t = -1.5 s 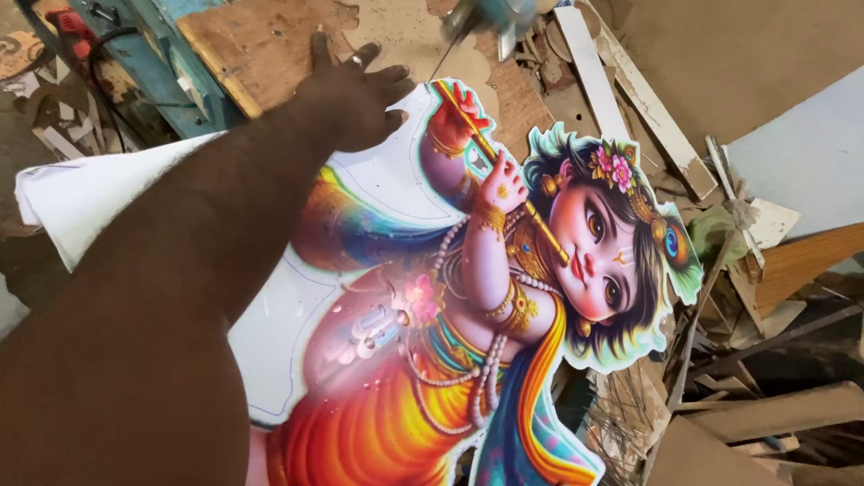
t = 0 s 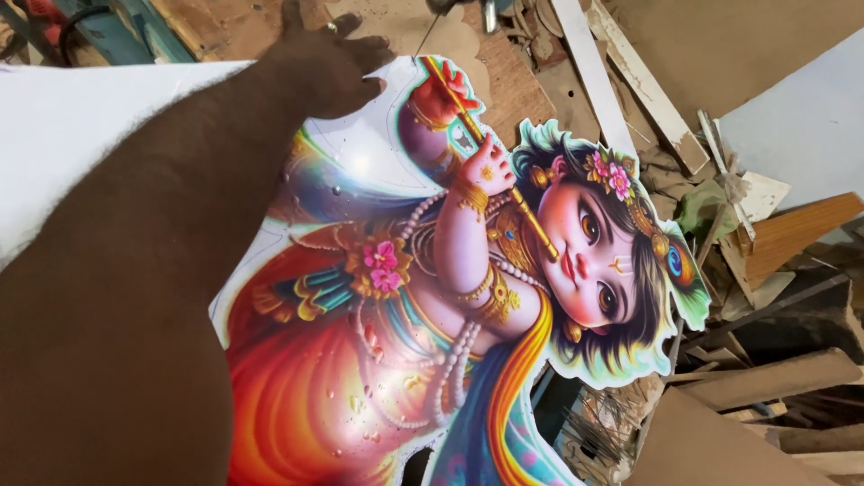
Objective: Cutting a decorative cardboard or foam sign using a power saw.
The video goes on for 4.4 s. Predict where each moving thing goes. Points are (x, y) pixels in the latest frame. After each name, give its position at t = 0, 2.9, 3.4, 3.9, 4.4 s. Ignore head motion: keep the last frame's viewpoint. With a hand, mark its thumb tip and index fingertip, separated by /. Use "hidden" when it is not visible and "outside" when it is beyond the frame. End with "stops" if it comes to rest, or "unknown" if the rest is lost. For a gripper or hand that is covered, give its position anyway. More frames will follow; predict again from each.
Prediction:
Krishna printed cutout board: (425, 300) (451, 278) (464, 268) (481, 259) (507, 231)
left hand: (378, 86)/(384, 51) (384, 74)/(386, 35) (384, 79)/(384, 36) (381, 83)/(380, 40) (385, 74)/(377, 24)

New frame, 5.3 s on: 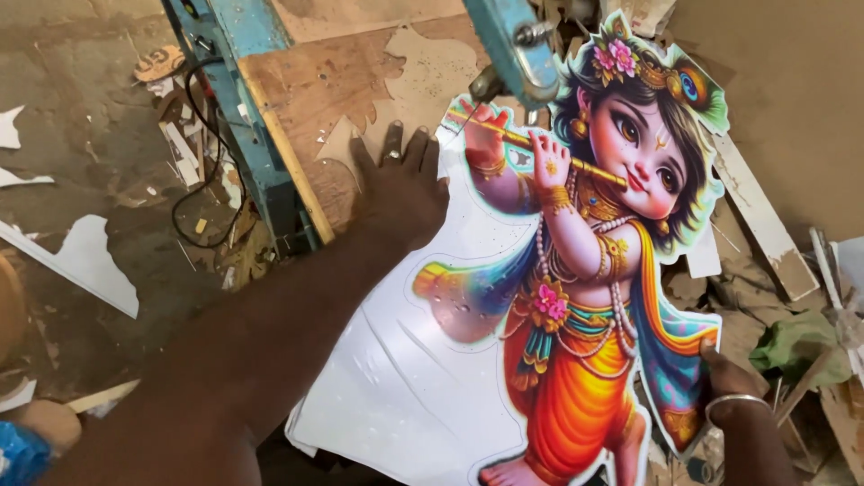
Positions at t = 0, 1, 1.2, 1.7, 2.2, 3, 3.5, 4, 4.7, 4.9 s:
Krishna printed cutout board: (581, 293) (586, 266) (585, 264) (587, 257) (588, 248) (585, 244) (586, 243) (586, 240) (584, 246) (584, 248)
left hand: (441, 180)/(429, 139) (437, 181)/(417, 137) (436, 179)/(416, 136) (434, 178)/(417, 135) (431, 175)/(412, 131) stops
right hand: (705, 337)/(694, 356) (706, 284)/(693, 299) (707, 275)/(696, 293) (709, 262)/(694, 280) (707, 253)/(717, 280) (707, 246)/(716, 277) (703, 248)/(713, 279) (701, 245)/(711, 273) (696, 249)/(697, 276) (695, 253)/(687, 276)

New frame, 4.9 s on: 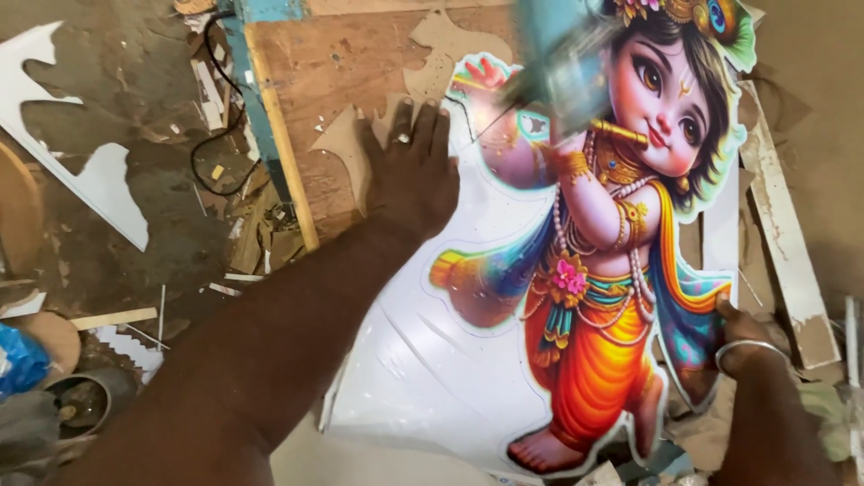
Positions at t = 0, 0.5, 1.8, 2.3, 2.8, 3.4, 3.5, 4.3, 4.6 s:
Krishna printed cutout board: (601, 267) (594, 270) (590, 279) (589, 287) (583, 308) (566, 331) (563, 332) (554, 344) (555, 348)
left hand: (451, 158)/(440, 110) (451, 157)/(443, 111) (453, 151)/(447, 105) (453, 149)/(451, 102) (457, 152)/(455, 107) (456, 151)/(461, 109) (456, 151)/(462, 110) (463, 147)/(466, 104) (466, 144)/(468, 102)
right hand: (721, 293)/(707, 315) (712, 298)/(701, 305) (711, 317)/(699, 329) (710, 333)/(692, 344) (705, 365)/(681, 376) (684, 407)/(657, 410) (681, 412)/(655, 415) (669, 443)/(643, 437) (669, 457)/(643, 448)

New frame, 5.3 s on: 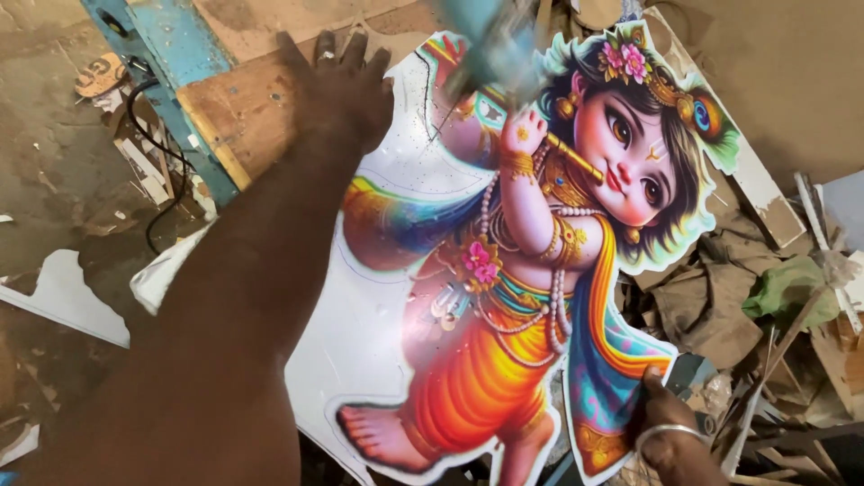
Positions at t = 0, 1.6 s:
Krishna printed cutout board: (513, 274) (484, 293)
left hand: (386, 79)/(381, 45) (387, 55)/(368, 37)
right hand: (647, 365)/(626, 379) (606, 433)/(589, 438)

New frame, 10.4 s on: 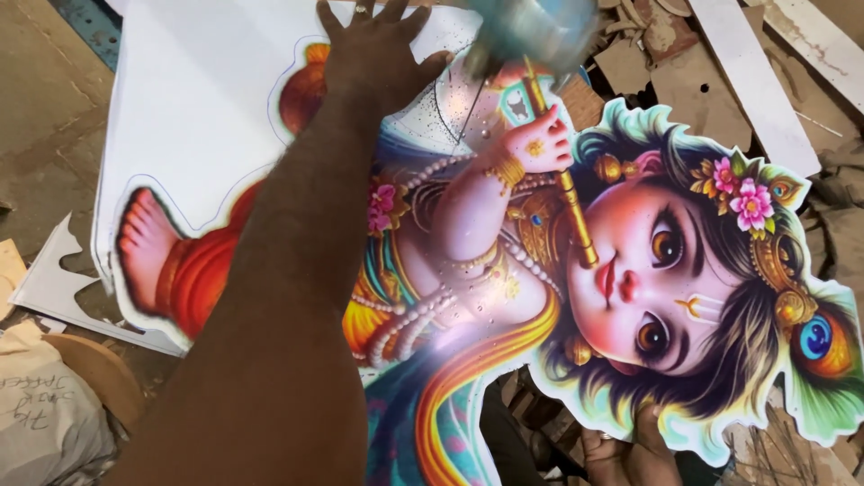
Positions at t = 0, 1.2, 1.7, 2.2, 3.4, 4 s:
Krishna printed cutout board: (419, 257) (446, 262) (482, 248) (492, 235) (493, 140) (508, 169)
left hand: (446, 60)/(421, 4) (392, 73)/(354, 15) (350, 120)/(305, 64) (352, 125)/(312, 72) (318, 201)/(294, 201) (337, 198)/(296, 173)
right hand: (656, 403)/(637, 379) (724, 270)/(699, 259) (792, 226)/(780, 215) (525, 428)/(513, 418) (664, 192)/(666, 176) (520, 291)/(513, 227)

